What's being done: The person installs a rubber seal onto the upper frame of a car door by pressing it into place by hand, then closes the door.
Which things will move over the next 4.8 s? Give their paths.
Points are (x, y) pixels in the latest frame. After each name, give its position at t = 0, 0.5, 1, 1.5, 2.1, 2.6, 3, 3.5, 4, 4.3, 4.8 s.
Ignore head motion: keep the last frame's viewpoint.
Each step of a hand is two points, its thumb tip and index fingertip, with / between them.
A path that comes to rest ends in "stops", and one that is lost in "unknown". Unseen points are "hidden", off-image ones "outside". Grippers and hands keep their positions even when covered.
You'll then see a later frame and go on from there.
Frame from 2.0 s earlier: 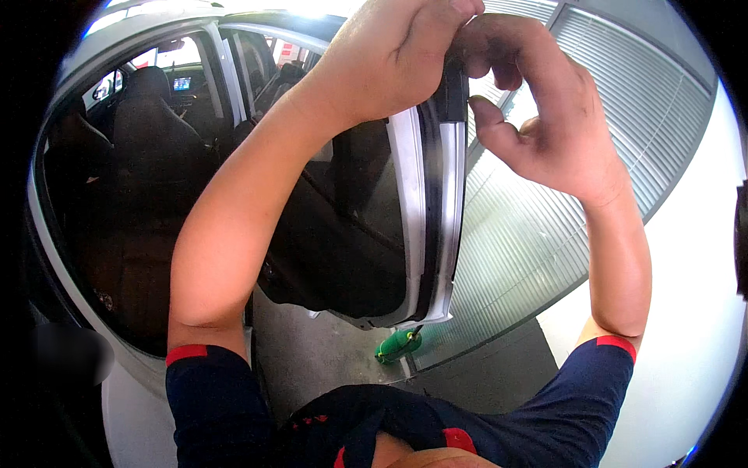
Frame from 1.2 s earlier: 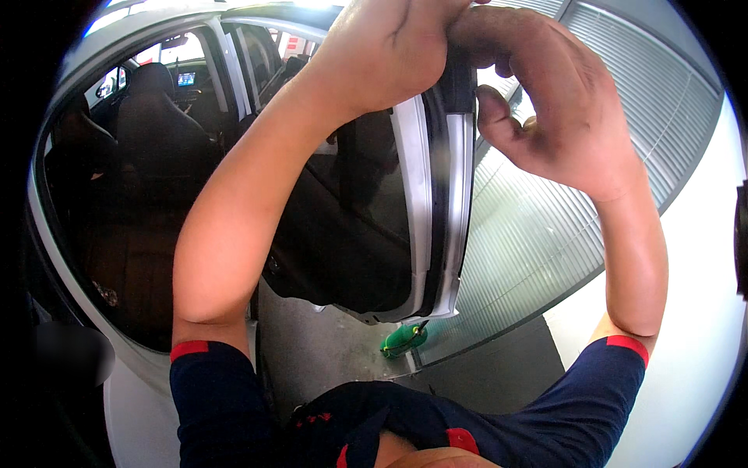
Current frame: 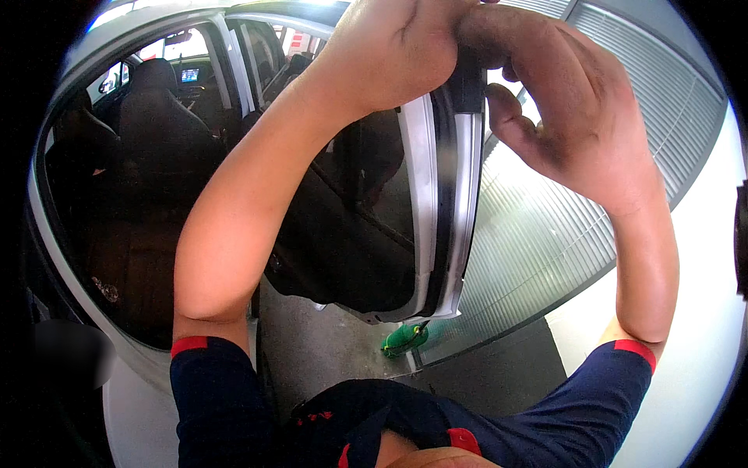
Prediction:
left hand: outside outside outside/(486, 0) outside/(481, 5) outside/(481, 6) outside/(470, 9) outside/(471, 5) outside/(468, 3) outside outside outside/(467, 17)
right hand: (502, 83)/(473, 26) (493, 85)/(472, 22) (501, 54)/(493, 12) (484, 85)/(487, 90) (484, 80)/(478, 78) (482, 83)/(477, 83) (485, 77)/(483, 91) (476, 82)/(493, 100) (462, 75)/(471, 77) (465, 76)/(469, 79) (462, 70)/(457, 73)

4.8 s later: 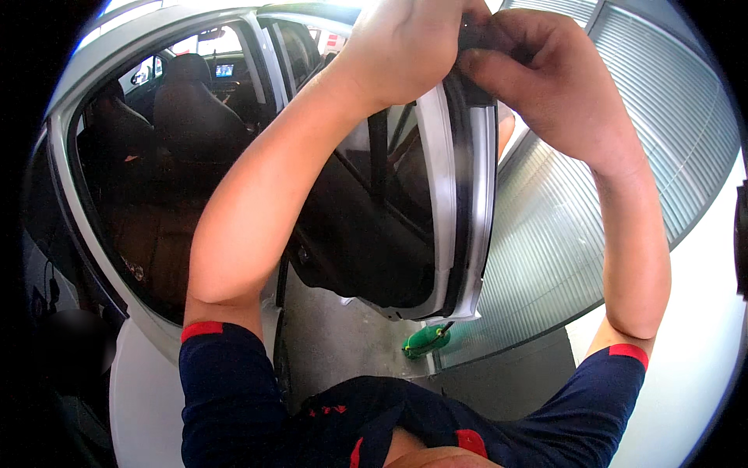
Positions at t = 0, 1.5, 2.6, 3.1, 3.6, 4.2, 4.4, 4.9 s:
white car door: (397, 191) (402, 190) (408, 185) (413, 185) (413, 188) stops
left hand: outside/(479, 14) outside outside outside outside/(470, 22) outside/(469, 15) outside outside
right hand: (474, 64)/(470, 67) (480, 67)/(481, 77) (474, 76)/(481, 57) (468, 71)/(496, 65) (493, 86)/(507, 80) (493, 73)/(488, 73) (492, 78)/(484, 71) (491, 80)/(484, 72)

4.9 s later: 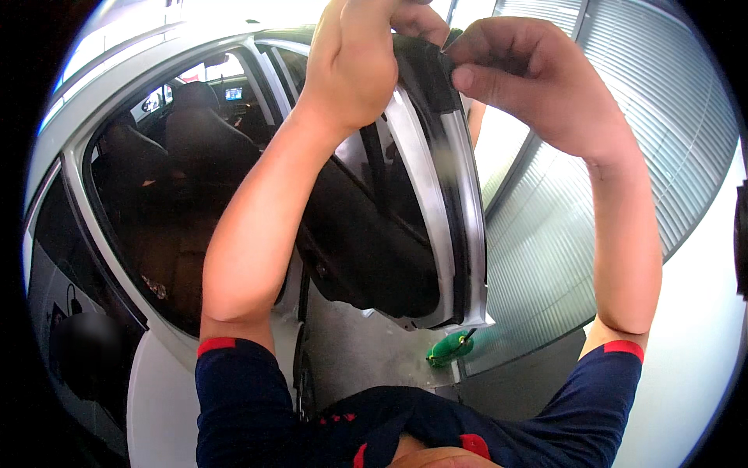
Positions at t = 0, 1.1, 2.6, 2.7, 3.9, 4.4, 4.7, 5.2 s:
white car door: (394, 205) (398, 206) (401, 205) (401, 204) (398, 208) (407, 207) (411, 209) (413, 210)
left hand: outside/(420, 1) outside outside outside outside/(421, 21) outside/(424, 27) outside/(423, 19) outside/(418, 15)
right hand: (457, 82)/(451, 75) (459, 75)/(457, 83) (454, 83)/(452, 77) (455, 84)/(452, 76) (440, 60)/(450, 75) (454, 68)/(465, 84) (458, 74)/(458, 81) (464, 79)/(469, 91)

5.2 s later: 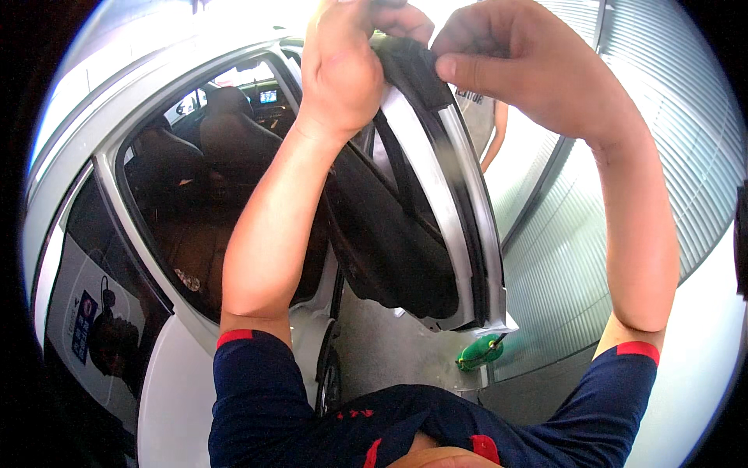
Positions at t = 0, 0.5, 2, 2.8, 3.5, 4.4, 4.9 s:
white car door: (411, 206) (417, 209) (454, 219) (451, 212) (429, 226) (412, 229) (408, 231)
left hand: outside/(407, 15) outside/(407, 20) outside (361, 15)/(354, 9) outside outside/(407, 3) outside/(406, 3)
right hand: (454, 72)/(463, 84) (455, 58)/(484, 83) (436, 47)/(460, 73) (453, 46)/(444, 64) (439, 45)/(470, 74) (437, 52)/(462, 61) (435, 62)/(445, 58)

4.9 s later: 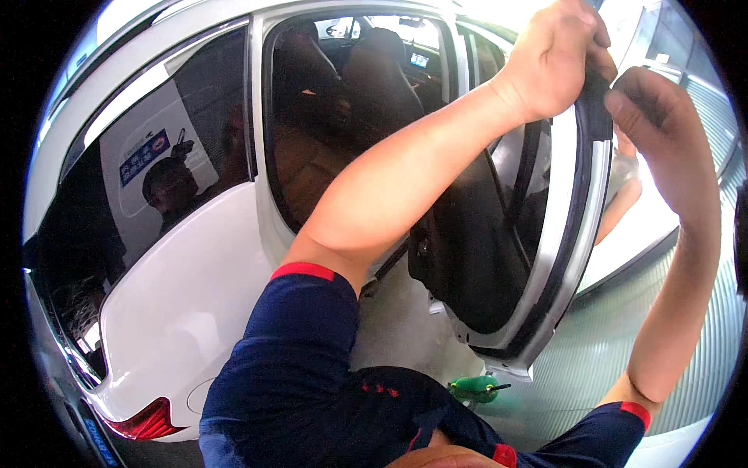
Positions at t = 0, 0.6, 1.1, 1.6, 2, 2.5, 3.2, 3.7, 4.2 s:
white car door: (519, 225) (552, 228) (561, 238) (566, 233) (576, 232) (584, 236) (586, 238) (593, 221) (601, 209)
black rubber door seal: (594, 111) (593, 107) (593, 109) (575, 98) (572, 99) (579, 98) (576, 96) (577, 101) (583, 99)
left hand: (579, 8)/(599, 42) (566, 9)/(594, 40) outside/(588, 35) outside/(575, 29) (577, 18)/(582, 24) (586, 20)/(587, 35) (588, 12)/(592, 33) (587, 4)/(592, 36) (584, 5)/(593, 40)
right hand: (605, 100)/(611, 103) (621, 99)/(632, 118) (625, 106)/(622, 126) (644, 130)/(633, 137) (612, 223)/(603, 240) (609, 243)/(605, 256) (606, 252)/(597, 263) (598, 256)/(591, 260) (589, 251)/(584, 256)

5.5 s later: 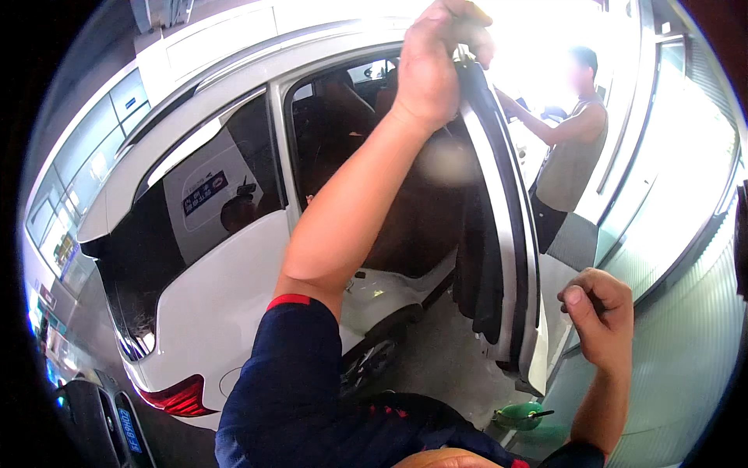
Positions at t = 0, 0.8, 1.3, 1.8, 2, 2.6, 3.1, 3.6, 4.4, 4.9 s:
white car door: (500, 228) (514, 234) (513, 233) (498, 213) (487, 198) (481, 183) (484, 167) (496, 159) (490, 155) (499, 134)
black rubber door seal: (479, 94) (480, 105) (479, 104) (466, 82) (468, 81) (470, 82) (467, 76) (465, 76) (469, 80) (467, 73)
left hand: (434, 7)/(481, 25) (473, 78)/(489, 46) (468, 73)/(482, 44) (436, 30)/(482, 51) (431, 33)/(474, 23) (429, 37)/(467, 22) (422, 31)/(463, 24) (416, 35)/(457, 23) (417, 34)/(464, 8) (416, 32)/outside
right hand: (564, 295)/(569, 304) (569, 305)/(569, 313) (566, 296)/(568, 309) (528, 175)/(538, 131) (500, 153)/(510, 75) (494, 144)/(500, 78) (493, 134)/(494, 78) (487, 116)/(489, 74) (488, 124)/(493, 77) (484, 117)/(485, 69)

